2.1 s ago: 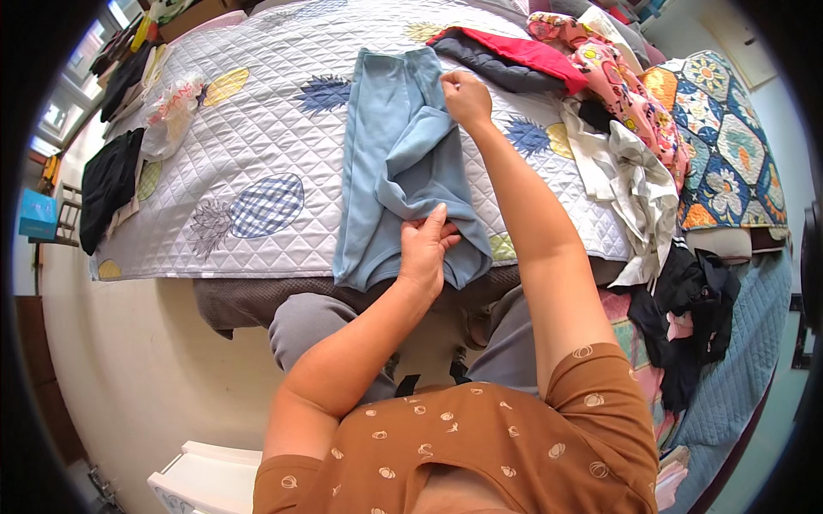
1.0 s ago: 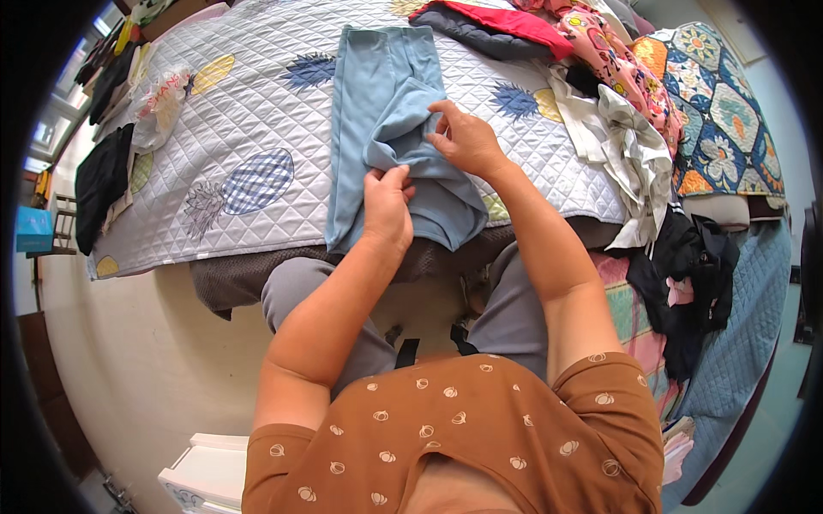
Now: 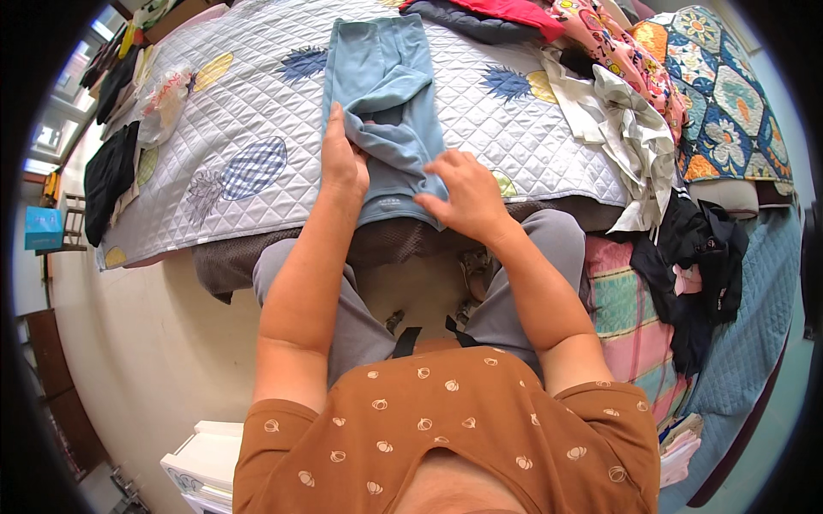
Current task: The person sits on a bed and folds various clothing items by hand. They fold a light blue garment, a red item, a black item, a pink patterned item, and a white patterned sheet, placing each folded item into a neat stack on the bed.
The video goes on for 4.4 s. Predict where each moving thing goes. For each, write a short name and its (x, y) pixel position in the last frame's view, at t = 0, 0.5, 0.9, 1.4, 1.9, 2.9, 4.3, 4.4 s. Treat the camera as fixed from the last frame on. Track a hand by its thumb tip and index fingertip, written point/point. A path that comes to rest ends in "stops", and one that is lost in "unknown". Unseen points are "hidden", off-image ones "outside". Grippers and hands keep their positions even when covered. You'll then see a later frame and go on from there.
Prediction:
light blue long-sleeved shirt: (385, 118) (385, 120) (384, 122) (385, 110) (395, 117) (385, 136) (387, 126) (383, 125)
left hand: (342, 108)/(354, 102) (335, 101)/(328, 94) (295, 99)/(296, 84) (350, 22)/(353, 4) (392, 42)/(399, 30) (425, 97)/(413, 66) (333, 195)/(325, 203) (333, 197)/(326, 205)
right hand: (426, 201)/(429, 168) (415, 185)/(411, 145) (410, 190)/(415, 157) (417, 183)/(417, 156) (431, 184)/(438, 185) (437, 156)/(454, 134) (449, 197)/(461, 192) (445, 197)/(454, 195)

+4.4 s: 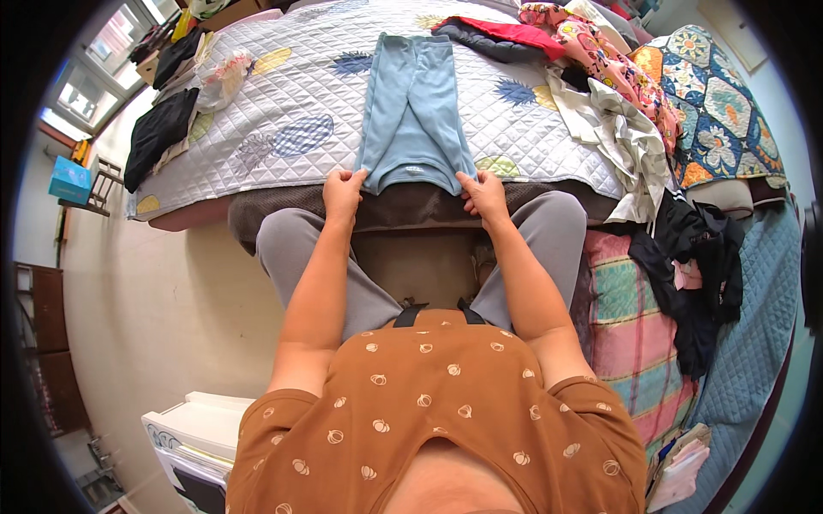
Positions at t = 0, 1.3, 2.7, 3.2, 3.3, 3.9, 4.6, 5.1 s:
light blue long-sleeved shirt: (413, 113) (415, 125) (412, 109) (412, 119) (413, 120) (399, 104) (272, 117) (272, 117)
left hand: (365, 169)/(358, 177) (356, 77)/(362, 87) (415, 137)/(407, 112) (385, 142)/(358, 131) (379, 139)/(361, 135) (365, 108)/(360, 93) (351, 131)/(344, 108) (396, 155)/(398, 130)
right hand: (460, 177)/(468, 179) (469, 80)/(457, 88) (419, 133)/(431, 105) (458, 116)/(468, 113) (460, 116)/(463, 118) (440, 102)/(435, 93) (398, 70)/(405, 54) (494, 68)/(495, 65)

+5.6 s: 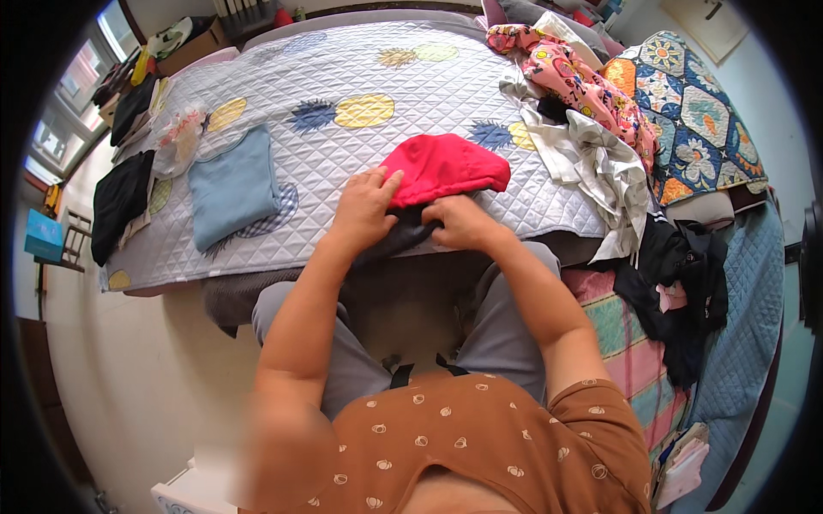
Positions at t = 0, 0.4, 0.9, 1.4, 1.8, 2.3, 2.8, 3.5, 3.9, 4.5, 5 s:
red hood with dark lining: (437, 180) (394, 174) (405, 176) (384, 182) (387, 191) (383, 193) (383, 193) (374, 201) (323, 182) (233, 173) (229, 187)
left hand: (394, 213)/(401, 173) (329, 160)/(334, 148) (339, 170)/(321, 143) (304, 187)/(299, 170) (297, 184)/(292, 158) (390, 216)/(367, 175) (389, 227)/(356, 176) (355, 220)/(340, 211) (291, 198)/(264, 183) (250, 188)/(235, 171) (301, 180)/(287, 161)
right hand: (439, 231)/(429, 223) (471, 186)/(462, 180) (464, 153)/(474, 140) (464, 175)/(458, 173) (458, 225)/(448, 220) (412, 203)/(420, 174) (414, 229)/(428, 184) (431, 174)/(436, 179) (382, 170)/(377, 163) (267, 175)/(271, 167) (354, 170)/(361, 155)

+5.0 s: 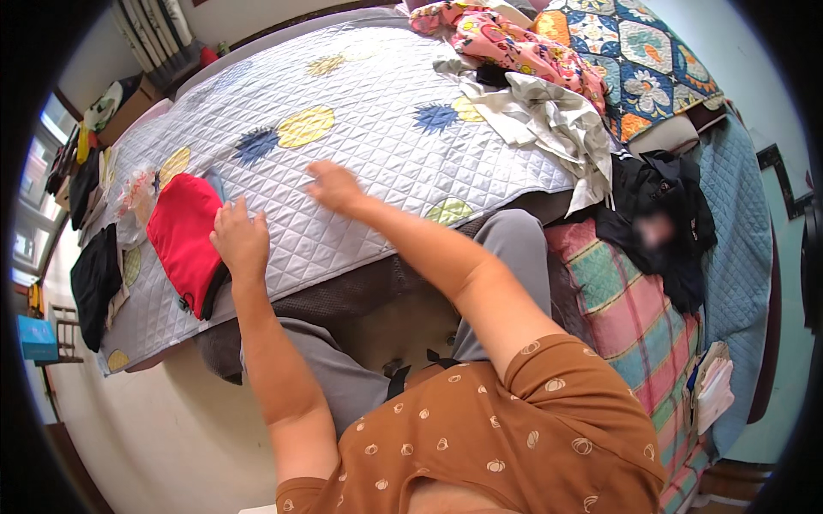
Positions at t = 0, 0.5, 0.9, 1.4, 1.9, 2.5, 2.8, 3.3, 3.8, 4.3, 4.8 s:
black garment with gray logo: (492, 75) (492, 75) (492, 75) (492, 75) (492, 75) (455, 126) (487, 120) (542, 115) (476, 107) (438, 169) (463, 136)
white leaf-patterned sheet: (543, 122) (561, 124) (557, 123) (526, 139) (516, 168) (502, 176) (507, 173) (505, 184) stops
left hand: (257, 214)/(238, 200) (341, 252)/(330, 226) (365, 241)/(353, 217) (369, 176)/(372, 190) (395, 205)/(398, 197) (381, 195)/(382, 186) (389, 206)/(383, 190) (479, 235)/(494, 207) (492, 244)/(487, 243) (417, 185)/(409, 190) (415, 164)/(418, 168)
right hand: (306, 189)/(308, 172) (507, 139)/(512, 124) (512, 127)/(507, 120) (419, 149)/(417, 149) (398, 241)/(405, 238) (470, 132)/(468, 109) (504, 134)/(500, 116) (573, 103)/(556, 103) (515, 88)/(494, 83) (473, 133)/(468, 134) (478, 101)/(467, 87)

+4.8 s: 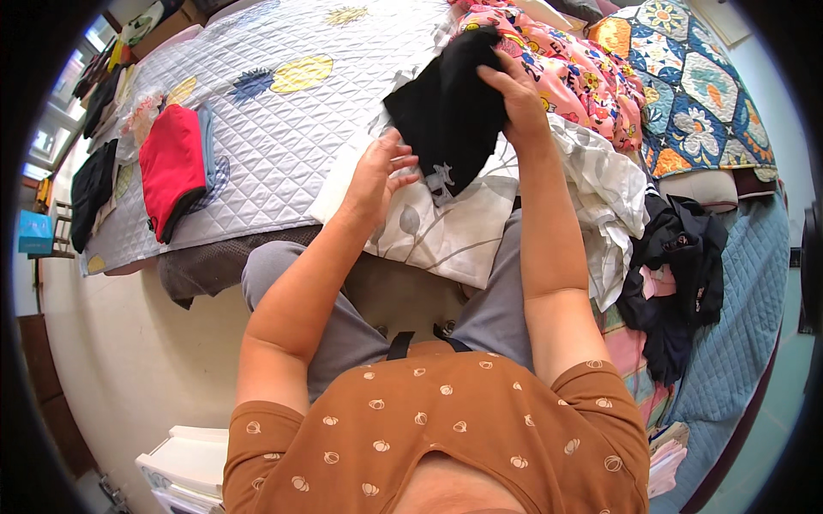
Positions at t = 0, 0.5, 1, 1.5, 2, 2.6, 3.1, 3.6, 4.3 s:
black garment with gray logo: (450, 113) (357, 177) (359, 169) (360, 171) (366, 169) (346, 167) (313, 147) (345, 171) (342, 178)
left hand: (384, 133)/(397, 138) (294, 165)/(333, 146) (302, 187)/(297, 165) (360, 169)/(346, 142) (317, 177)/(280, 162) (345, 161)/(340, 153) (299, 130)/(299, 108) (297, 193)/(298, 181) (286, 204)/(279, 193)
right hand: (470, 76)/(465, 59) (417, 131)/(416, 138) (431, 138)/(437, 115) (365, 164)/(361, 134) (423, 128)/(431, 116) (383, 160)/(381, 132) (360, 216)/(312, 214) (428, 178)/(416, 174) (335, 156)/(345, 126)

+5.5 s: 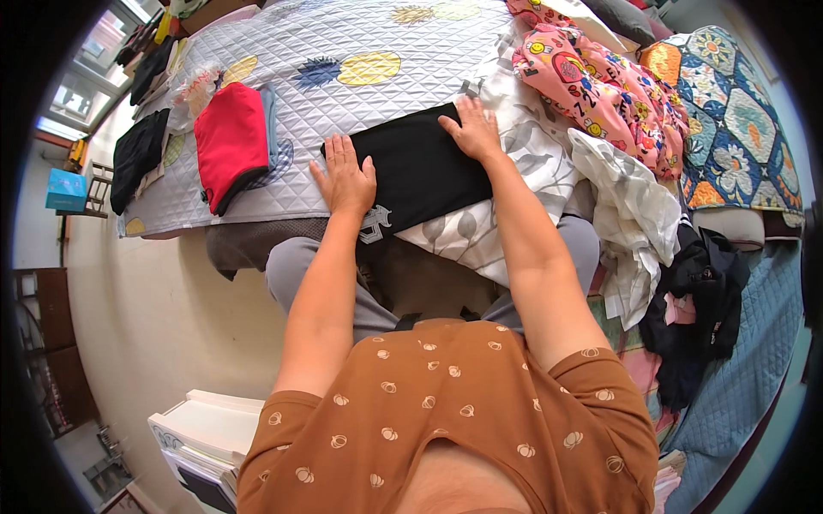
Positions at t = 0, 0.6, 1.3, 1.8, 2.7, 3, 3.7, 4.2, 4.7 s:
black garment with gray logo: (411, 171) (411, 171) (396, 170) (230, 125) (230, 139) stops
left hand: (368, 158)/(344, 137) (393, 184)/(363, 159) (361, 178)/(357, 170) (188, 151)/(179, 130) (374, 155)/(374, 132) (423, 165)/(429, 146) (497, 174)/(491, 160) (492, 168)/(490, 162) (484, 171)/(483, 161)
right hand: (440, 122)/(464, 98) (419, 170)/(439, 134) (442, 146)/(434, 149) (278, 95)/(273, 78) (285, 215)/(280, 198) (271, 404)/(274, 386) (373, 336)/(376, 330) (387, 303)/(373, 308) (566, 112)/(578, 97)

